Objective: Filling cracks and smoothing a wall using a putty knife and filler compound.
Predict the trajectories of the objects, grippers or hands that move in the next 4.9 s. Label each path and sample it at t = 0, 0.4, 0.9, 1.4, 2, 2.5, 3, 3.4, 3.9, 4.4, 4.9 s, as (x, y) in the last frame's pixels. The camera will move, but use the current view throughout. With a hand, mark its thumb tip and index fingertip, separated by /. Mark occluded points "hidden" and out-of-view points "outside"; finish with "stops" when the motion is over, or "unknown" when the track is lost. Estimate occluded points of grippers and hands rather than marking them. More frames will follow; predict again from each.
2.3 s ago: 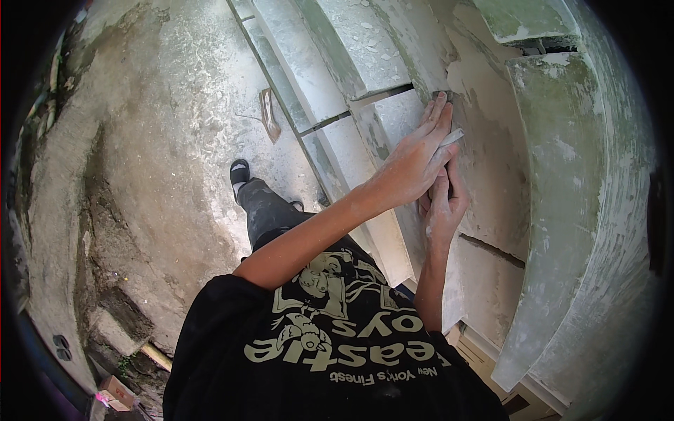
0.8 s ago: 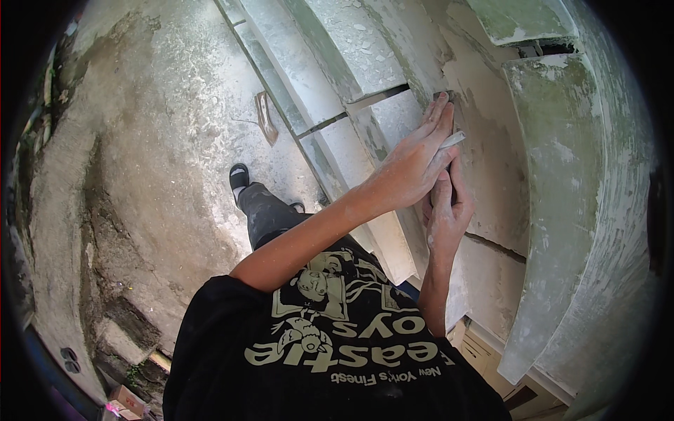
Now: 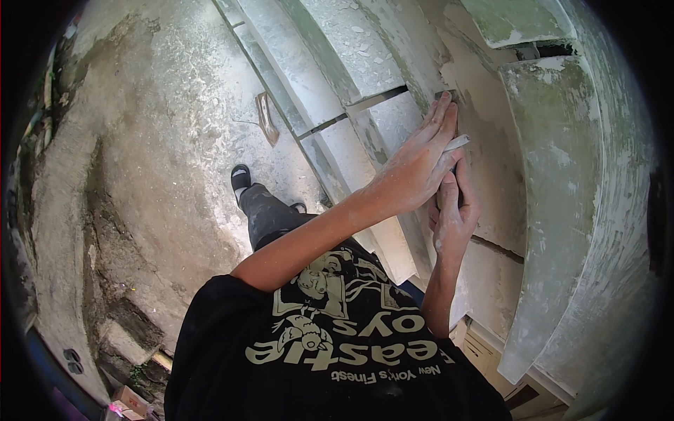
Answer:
putty knife with black and yellow handle: (450, 157) (444, 151) (453, 157) (452, 157) (457, 161) (445, 154) (452, 152) (454, 155) (447, 142) (454, 156) (485, 197)
small folded piece of sandpaper: (457, 143) (450, 131) (459, 140) (459, 138) (465, 145) (453, 139) (460, 137) (462, 139) (456, 125) (461, 136) (491, 178)
left hand: (456, 153)/(450, 106) (450, 141)/(444, 94) (460, 151)/(453, 104) (456, 151)/(451, 105) (462, 158)/(458, 108) (452, 150)/(445, 101) (456, 151)/(451, 101) (459, 155)/(452, 105) (454, 144)/(445, 95) (462, 155)/(453, 104) (490, 193)/(488, 144)
right hand: (446, 175)/(447, 154) (441, 164)/(441, 142) (452, 176)/(452, 154) (448, 175)/(449, 155) (452, 179)/(455, 158) (440, 172)/(446, 151) (446, 172)/(450, 152) (447, 173)/(450, 152) (446, 163)/(444, 143) (453, 171)/(457, 147) (483, 211)/(489, 183)

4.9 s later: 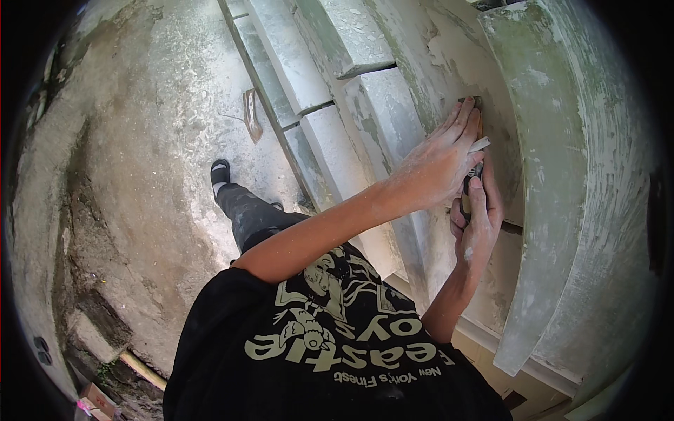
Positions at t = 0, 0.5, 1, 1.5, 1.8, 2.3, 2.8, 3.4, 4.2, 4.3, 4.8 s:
putty knife with black and yellow handle: (474, 164) (467, 159) (464, 154) (461, 147) (456, 135) (454, 132) (453, 128) (443, 131) (441, 123) (439, 125) (435, 111)
small folded piece of sandpaper: (479, 144) (473, 136) (471, 133) (469, 129) (464, 114) (460, 108) (459, 107) (448, 114) (449, 107) (448, 110) (441, 92)
left hand: (478, 159)/(474, 113) (471, 144)/(465, 106) (469, 137)/(461, 98) (468, 143)/(459, 101) (464, 135)/(455, 93) (459, 125)/(454, 86) (457, 114)/(449, 74) (449, 124)/(440, 82) (449, 124)/(441, 83) (448, 122)/(440, 82) (439, 98)/(434, 59)
right hand: (473, 176)/(477, 155) (466, 158)/(466, 140) (461, 152)/(463, 133) (459, 156)/(464, 138) (457, 149)/(460, 131) (453, 143)/(457, 125) (447, 133)/(452, 115) (441, 144)/(445, 124) (437, 140)/(440, 122) (437, 138)/(440, 120) (432, 122)/(434, 108)

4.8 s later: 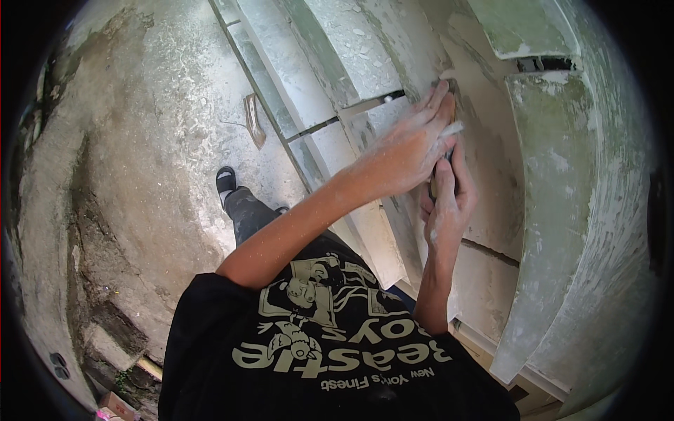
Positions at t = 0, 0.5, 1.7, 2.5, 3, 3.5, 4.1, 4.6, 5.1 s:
putty knife with black and yellow handle: (444, 147) (450, 157) (446, 164) (447, 158) (448, 160) (448, 164) (452, 158) (452, 155) (455, 163)
small folded piece of sandpaper: (452, 128) (460, 143) (456, 154) (460, 149) (458, 153) (461, 157) (464, 146) (465, 140) (466, 147)
left hand: (449, 136)/(446, 89) (457, 155)/(454, 107) (454, 167)/(450, 120) (456, 161)/(455, 114) (454, 165)/(453, 118) (456, 168)/(456, 122) (459, 158)/(457, 109) (460, 155)/(454, 108) (462, 150)/(456, 105)
right hand: (441, 161)/(443, 140) (446, 173)/(452, 151) (440, 181)/(449, 158) (445, 175)/(450, 151) (445, 178)/(449, 157) (445, 179)/(455, 158) (448, 178)/(451, 158) (449, 173)/(453, 149) (452, 175)/(456, 151)

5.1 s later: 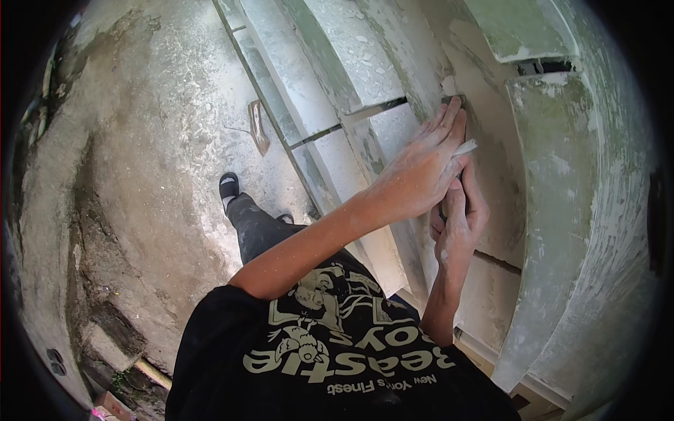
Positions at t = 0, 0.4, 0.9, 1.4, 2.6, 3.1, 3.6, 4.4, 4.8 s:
putty knife with black and yellow handle: (455, 164) (449, 144) (456, 170) (458, 168) (460, 168) (462, 162) (456, 133) (455, 133) (440, 162)
small folded piece of sandpaper: (465, 147) (462, 124) (467, 155) (470, 155) (472, 153) (472, 145) (467, 113) (464, 110) (444, 139)
left hand: (462, 151)/(455, 105) (456, 143)/(453, 98) (464, 168)/(460, 120) (467, 167)/(461, 121) (469, 165)/(465, 118) (469, 155)/(462, 111) (464, 127)/(455, 81) (460, 122)/(459, 82) (441, 150)/(435, 102)
right hand: (452, 176)/(456, 152) (446, 157)/(449, 134) (452, 187)/(460, 161) (455, 186)/(457, 165) (457, 184)/(460, 160) (461, 172)/(466, 151) (455, 146)/(459, 124) (455, 145)/(456, 123) (438, 177)/(444, 148)

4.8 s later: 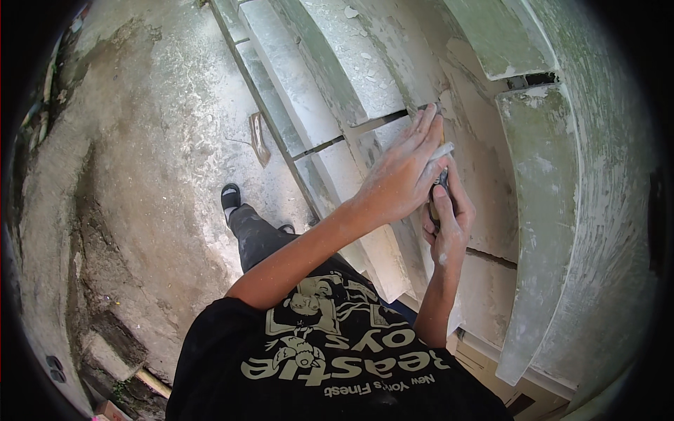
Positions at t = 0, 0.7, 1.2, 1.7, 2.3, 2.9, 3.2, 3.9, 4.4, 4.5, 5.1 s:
putty knife with black and yellow handle: (439, 172) (481, 200) (479, 190) (468, 197) (462, 191) (464, 177) (462, 170) (459, 166) (439, 192) (437, 194) (448, 161)
small folded piece of sandpaper: (442, 151) (489, 191) (489, 178) (477, 182) (473, 173) (473, 158) (473, 152) (471, 144) (449, 171) (446, 173) (460, 147)
left hand: (441, 161)/(434, 117) (487, 202)/(484, 156) (486, 192)/(484, 144) (475, 195)/(472, 149) (468, 183)/(465, 145) (467, 167)/(463, 125) (469, 168)/(465, 127) (467, 161)/(463, 118) (446, 183)/(443, 144) (444, 183)/(440, 145) (459, 157)/(453, 116)
right hand: (438, 185)/(442, 159) (468, 215)/(479, 191) (465, 203)/(479, 181) (455, 210)/(468, 185) (459, 199)/(462, 176) (461, 191)/(463, 167) (461, 186)/(464, 167) (456, 177)/(461, 155) (435, 206)/(446, 181) (432, 208)/(443, 184) (448, 171)/(452, 151)

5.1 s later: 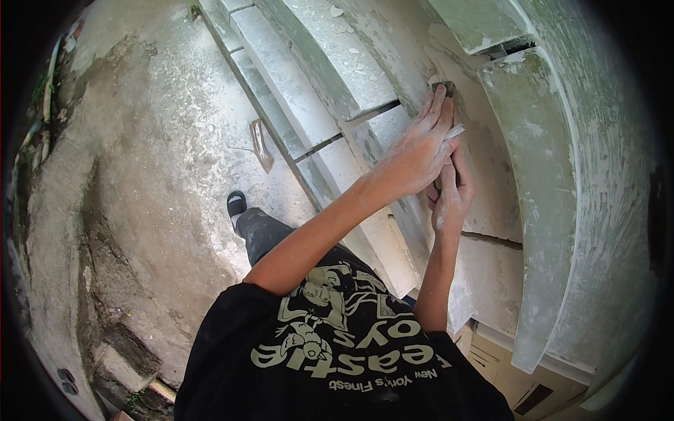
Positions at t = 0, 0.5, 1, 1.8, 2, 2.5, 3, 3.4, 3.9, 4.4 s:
putty knife with black and yellow handle: (444, 147) (454, 157) (452, 153) (449, 149) (448, 148) (447, 146) (447, 144) (443, 123) (448, 144) (441, 133)
small folded piece of sandpaper: (454, 132) (462, 145) (461, 142) (458, 134) (457, 133) (458, 130) (457, 129) (451, 103) (455, 128) (452, 114)
left hand: (454, 142)/(444, 102) (463, 157)/(454, 114) (461, 151)/(451, 111) (459, 141)/(451, 101) (455, 137)/(447, 98) (455, 142)/(448, 102) (454, 143)/(444, 101) (450, 122)/(441, 83) (455, 143)/(445, 102) (450, 128)/(443, 90)
right hand: (445, 157)/(448, 138) (452, 165)/(455, 147) (455, 166)/(459, 147) (450, 162)/(454, 141) (448, 157)/(451, 136) (447, 159)/(450, 140) (447, 160)/(450, 141) (442, 139)/(443, 125) (446, 158)/(447, 141) (440, 147)/(442, 128)

